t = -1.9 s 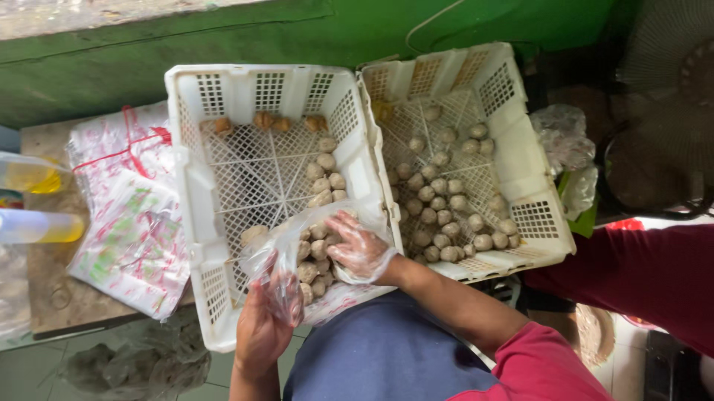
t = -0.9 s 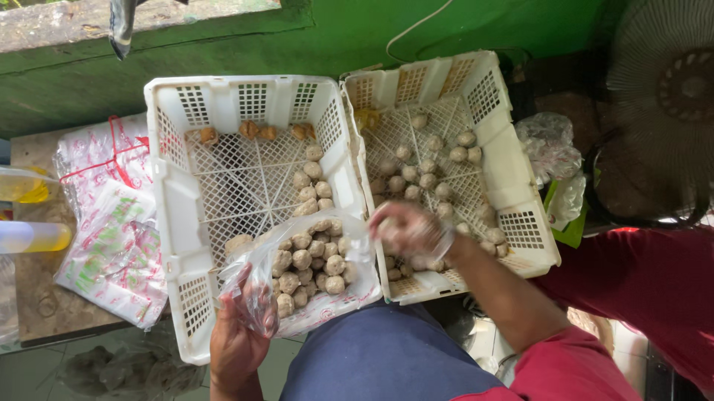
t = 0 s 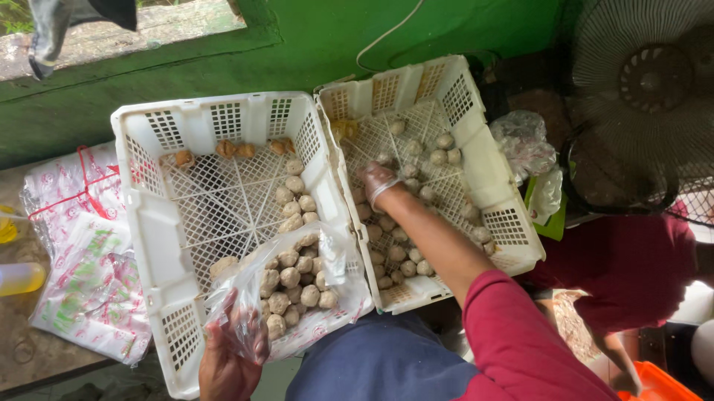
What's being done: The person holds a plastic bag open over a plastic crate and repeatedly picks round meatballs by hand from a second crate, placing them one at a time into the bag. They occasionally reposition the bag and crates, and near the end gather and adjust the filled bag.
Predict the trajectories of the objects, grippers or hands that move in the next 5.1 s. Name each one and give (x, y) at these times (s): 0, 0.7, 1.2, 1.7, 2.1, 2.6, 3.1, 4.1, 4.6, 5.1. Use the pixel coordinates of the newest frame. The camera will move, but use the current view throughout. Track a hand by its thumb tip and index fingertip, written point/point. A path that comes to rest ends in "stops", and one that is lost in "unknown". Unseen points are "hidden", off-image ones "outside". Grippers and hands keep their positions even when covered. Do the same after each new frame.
clear plastic bag of meatballs: (290, 287) (290, 287) (288, 292) (288, 290) (287, 293) (287, 284) (297, 276) (191, 354) outside outside
left hand: (206, 326)/(233, 292) (206, 325)/(231, 289) (203, 335)/(228, 298) (205, 332)/(230, 297) (204, 334)/(229, 295) (236, 309)/(256, 301) (236, 300)/(239, 297) (210, 321)/(182, 293) outside outside
right hand: (365, 181)/(360, 173) (346, 203)/(344, 202) (395, 158)/(399, 150) (339, 292)/(318, 279) (369, 177)/(365, 176) (331, 286)/(324, 245) (370, 235)/(368, 225) unknown

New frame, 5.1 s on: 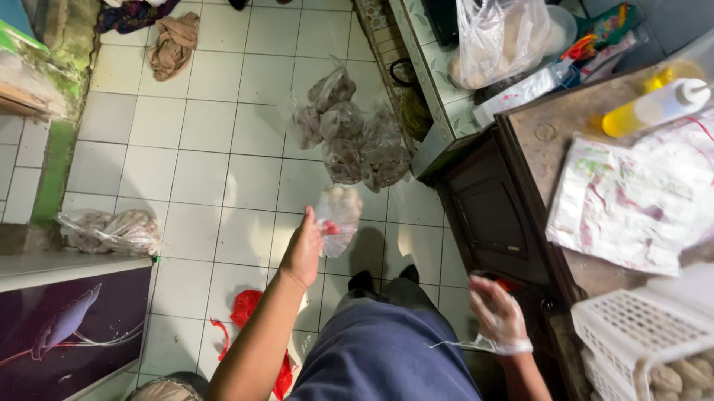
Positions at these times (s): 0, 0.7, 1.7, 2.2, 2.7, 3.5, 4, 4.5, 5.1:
clear plastic bag of meatballs: (339, 216) (318, 212) (491, 341) outside outside (341, 177) (310, 190) (316, 193) (316, 193)
left hand: (305, 209)/(328, 218) (278, 189)/(297, 198) (484, 376)/(493, 387) (489, 347)/(492, 354) (502, 360)/(511, 362) (352, 198)/(344, 194) (311, 196)/(304, 191) (318, 208)/(311, 200) (430, 246)/(431, 227)
right hand: (472, 297)/(472, 283) (465, 316)/(470, 309) (460, 361)/(467, 361) outside outside (407, 245)/(406, 240) (442, 302)/(442, 304) (469, 285)/(469, 286) (509, 389)/(503, 387)

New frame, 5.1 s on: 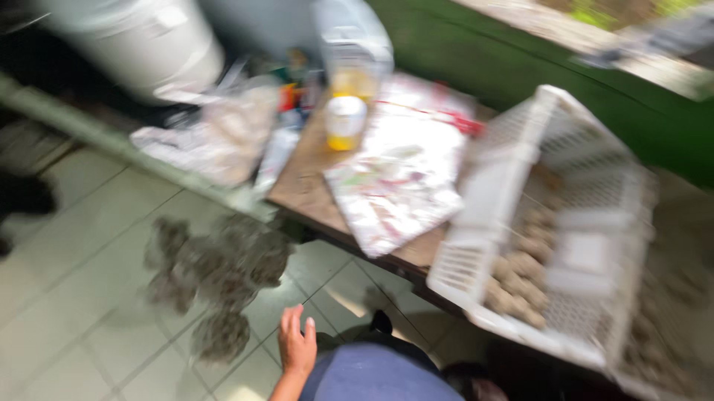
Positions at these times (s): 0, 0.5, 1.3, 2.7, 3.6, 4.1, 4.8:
left hand: (311, 317)/(300, 302) (512, 285)/(517, 247) (479, 280)/(472, 252) (487, 265)/(477, 245) (475, 254)/(481, 247) (466, 248)/(471, 224) outside
right hand: (462, 352)/(461, 352) outside (649, 262)/(676, 246) (612, 312)/(615, 292) outside outside outside/(572, 395)

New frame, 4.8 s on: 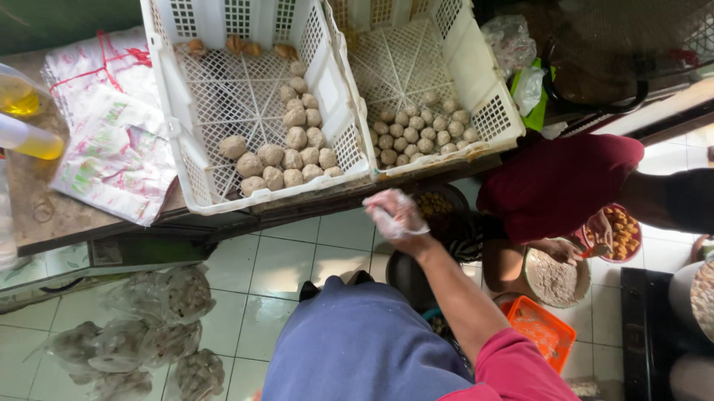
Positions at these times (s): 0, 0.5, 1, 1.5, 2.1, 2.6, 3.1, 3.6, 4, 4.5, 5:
empty plastic bag with red print: (117, 154) (117, 154) (117, 154) (117, 154) (117, 154) (117, 154) (117, 154) (111, 157) (119, 159) (100, 156) (105, 159)
left hand: (276, 351)/(272, 357) (217, 315)/(211, 313) (198, 95)/(150, 74) (199, 121)/(151, 96) (197, 142)/(139, 118) (189, 117)/(147, 106) (172, 164)/(159, 158) (155, 181)/(155, 176) (162, 182)/(169, 182) (137, 191)/(138, 182) (153, 182)/(148, 181)
right hand: (374, 210)/(368, 205) (403, 142)/(404, 142) (410, 148)/(411, 145) (408, 105)/(409, 84) (374, 135)/(369, 106) (387, 134)/(381, 120) (347, 169)/(347, 158) (338, 162)/(338, 155) (334, 166)/(331, 160) (324, 173)/(320, 168) (325, 172)/(321, 168)

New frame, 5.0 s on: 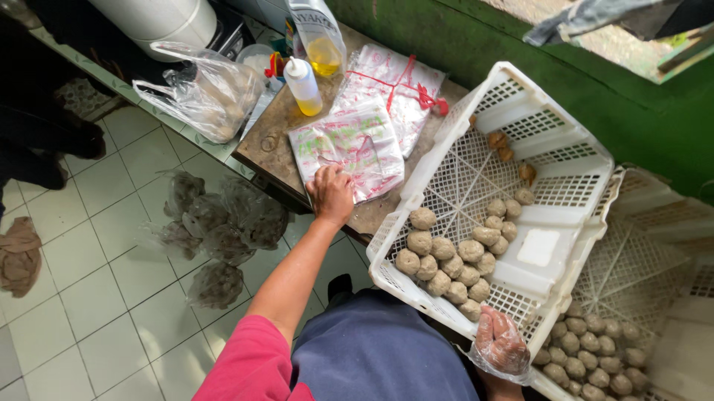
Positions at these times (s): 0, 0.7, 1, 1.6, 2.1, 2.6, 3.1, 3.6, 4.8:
empty plastic bag with red print: (347, 150) (346, 153) (347, 154) (346, 154) (341, 154) (339, 155) (336, 161) (348, 198) (415, 267)
left hand: (354, 184)/(352, 180) (365, 195)/(358, 176) (362, 180)/(362, 176) (366, 186)/(360, 170) (365, 182)/(364, 181) (364, 184)/(365, 177) (373, 191)/(372, 183) (410, 226)/(409, 222) (385, 200)/(387, 187)
right hand: (487, 316)/(485, 307) (494, 314)/(491, 305) (497, 313)/(494, 305) (498, 306)/(497, 299) (497, 296)/(497, 287) (497, 298)/(497, 290) (496, 298)/(495, 290) (450, 279)/(489, 245) (523, 305)/(523, 285)

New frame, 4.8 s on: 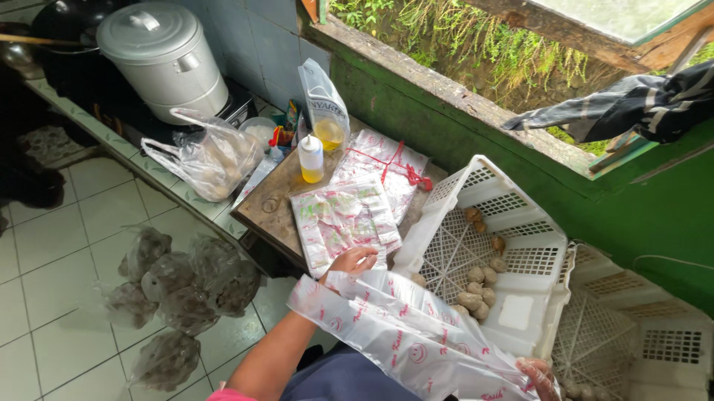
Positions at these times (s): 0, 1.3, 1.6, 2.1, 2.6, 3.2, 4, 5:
empty plastic bag with red print: (407, 332) (497, 365) (534, 352) (544, 339) (471, 342) (432, 343) (477, 398) (425, 343)
left hand: (377, 266)/(377, 254) (386, 306)/(377, 280) (439, 350)/(437, 324) (482, 316)/(465, 290) (449, 311)/(445, 323) (460, 372)/(457, 369) (463, 370)/(477, 320) (439, 316)/(440, 306)
right hand: (506, 370)/(505, 349) (604, 386)/(609, 385) (616, 391)/(638, 393) (600, 393)/(633, 387) (515, 384)/(537, 349) (462, 362)/(454, 357) outside (412, 362)/(415, 329)

